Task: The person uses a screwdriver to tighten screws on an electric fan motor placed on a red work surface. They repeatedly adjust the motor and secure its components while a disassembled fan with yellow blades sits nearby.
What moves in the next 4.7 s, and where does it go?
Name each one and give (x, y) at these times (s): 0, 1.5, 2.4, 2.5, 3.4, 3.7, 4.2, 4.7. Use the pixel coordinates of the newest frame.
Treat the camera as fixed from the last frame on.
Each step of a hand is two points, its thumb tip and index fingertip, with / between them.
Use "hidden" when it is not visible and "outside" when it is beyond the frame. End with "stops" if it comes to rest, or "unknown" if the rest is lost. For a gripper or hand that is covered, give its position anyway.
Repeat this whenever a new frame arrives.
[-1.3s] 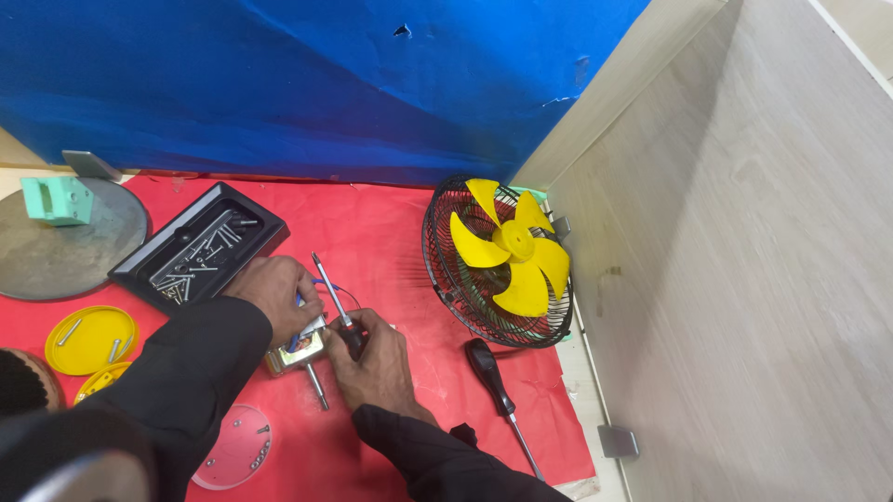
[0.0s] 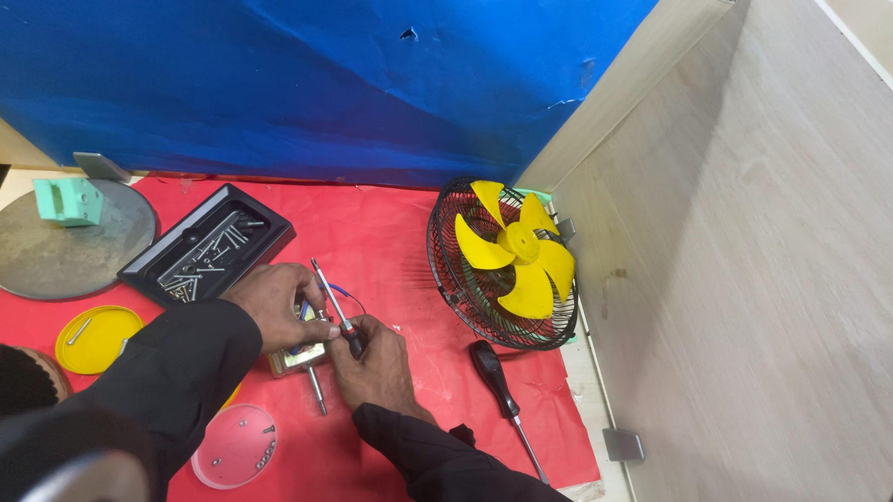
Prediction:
metal fan motor with wires: (297, 347) (301, 337) (301, 337) (302, 336) (304, 337) (307, 330) (306, 325) (310, 320)
black-handled Phillips screwdriver: (346, 325) (346, 320) (346, 314) (349, 312) (356, 318) (358, 334) (372, 354) (383, 367)
left hand: (334, 335)/(312, 318) (323, 316)/(309, 301) (325, 314)/(311, 298) (325, 314)/(312, 296) (325, 314)/(312, 297) (325, 304)/(312, 290) (325, 293)/(313, 285) (323, 285)/(312, 276)
right hand: (331, 337)/(343, 340) (330, 331)/(342, 334) (331, 324)/(342, 328) (333, 324)/(341, 328) (336, 334)/(353, 322) (355, 359)/(366, 333) (374, 375)/(389, 352) (388, 391)/(400, 369)

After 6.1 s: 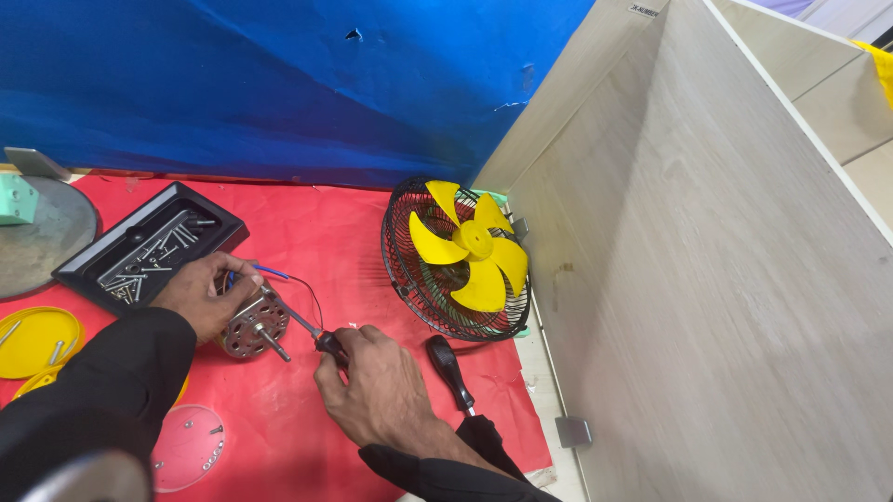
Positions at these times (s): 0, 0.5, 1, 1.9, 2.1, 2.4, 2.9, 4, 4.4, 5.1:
right hand: (329, 359)/(340, 355) (313, 345)/(320, 369) (329, 353)/(335, 364) (339, 342)/(330, 375) (332, 357)/(358, 361) (352, 336)/(345, 378) (344, 336)/(345, 375) (339, 329)/(343, 366) (332, 338)/(347, 355) (341, 326)/(342, 355)

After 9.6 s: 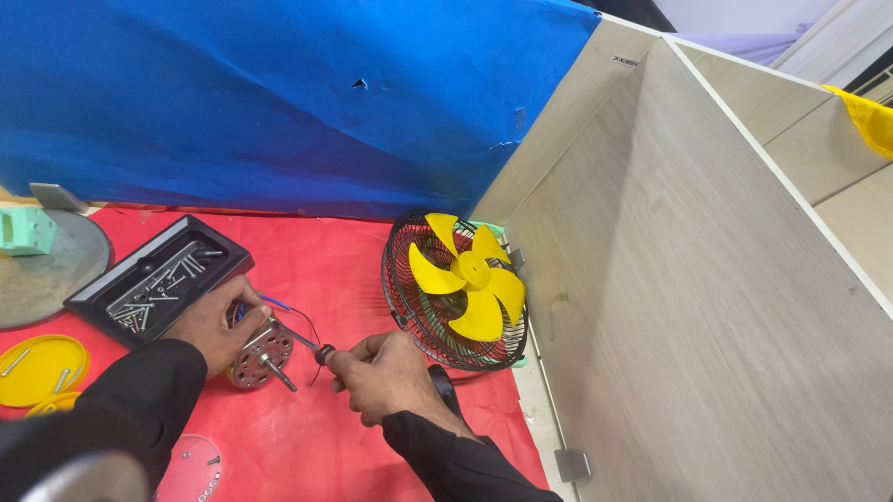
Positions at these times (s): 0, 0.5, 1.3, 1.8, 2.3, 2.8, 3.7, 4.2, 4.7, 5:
right hand: (330, 354)/(344, 385) (327, 358)/(336, 374) (335, 349)/(328, 376) (326, 352)/(325, 381) (336, 355)/(336, 388) (340, 351)/(332, 386) (334, 354)/(343, 381) (335, 353)/(338, 383) (334, 356)/(339, 382) (321, 375)/(351, 379)

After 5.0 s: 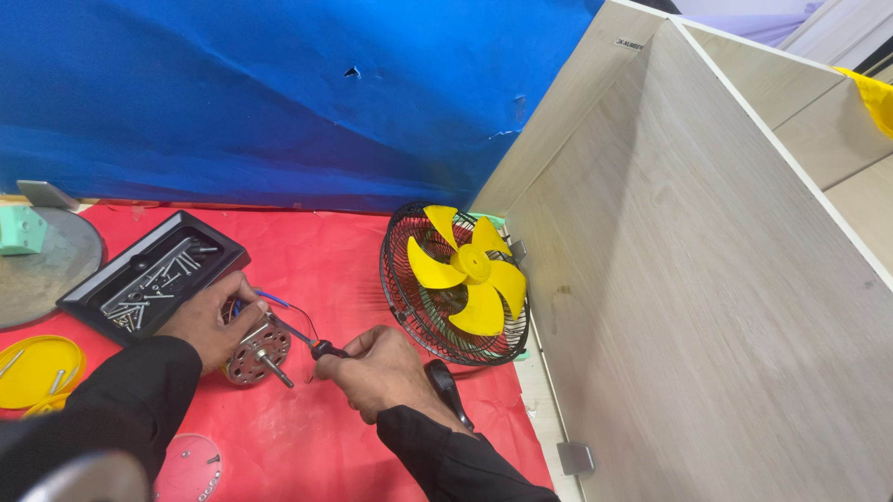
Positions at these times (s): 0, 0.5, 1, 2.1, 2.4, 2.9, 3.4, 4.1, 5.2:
right hand: (319, 366)/(350, 368) (324, 357)/(349, 366) (322, 356)/(342, 360) (322, 366)/(345, 373) (328, 342)/(334, 374) (329, 343)/(331, 373) (331, 339)/(334, 374) (325, 358)/(348, 375) (333, 343)/(348, 379)

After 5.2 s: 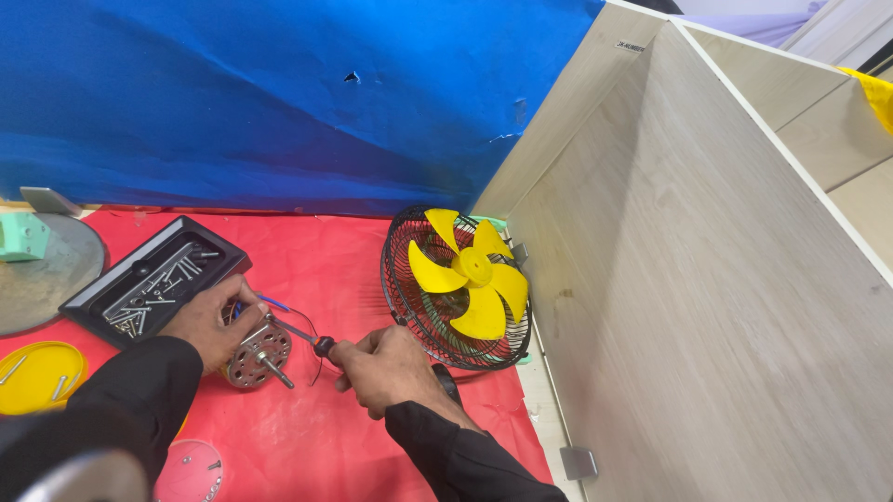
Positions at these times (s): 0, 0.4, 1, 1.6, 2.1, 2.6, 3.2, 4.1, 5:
right hand: (335, 348)/(350, 383) (323, 371)/(348, 374) (333, 352)/(344, 380) (336, 350)/(348, 372) (337, 351)/(348, 380) (337, 349)/(351, 384) (338, 347)/(354, 381) (339, 339)/(352, 367) (323, 362)/(354, 374)

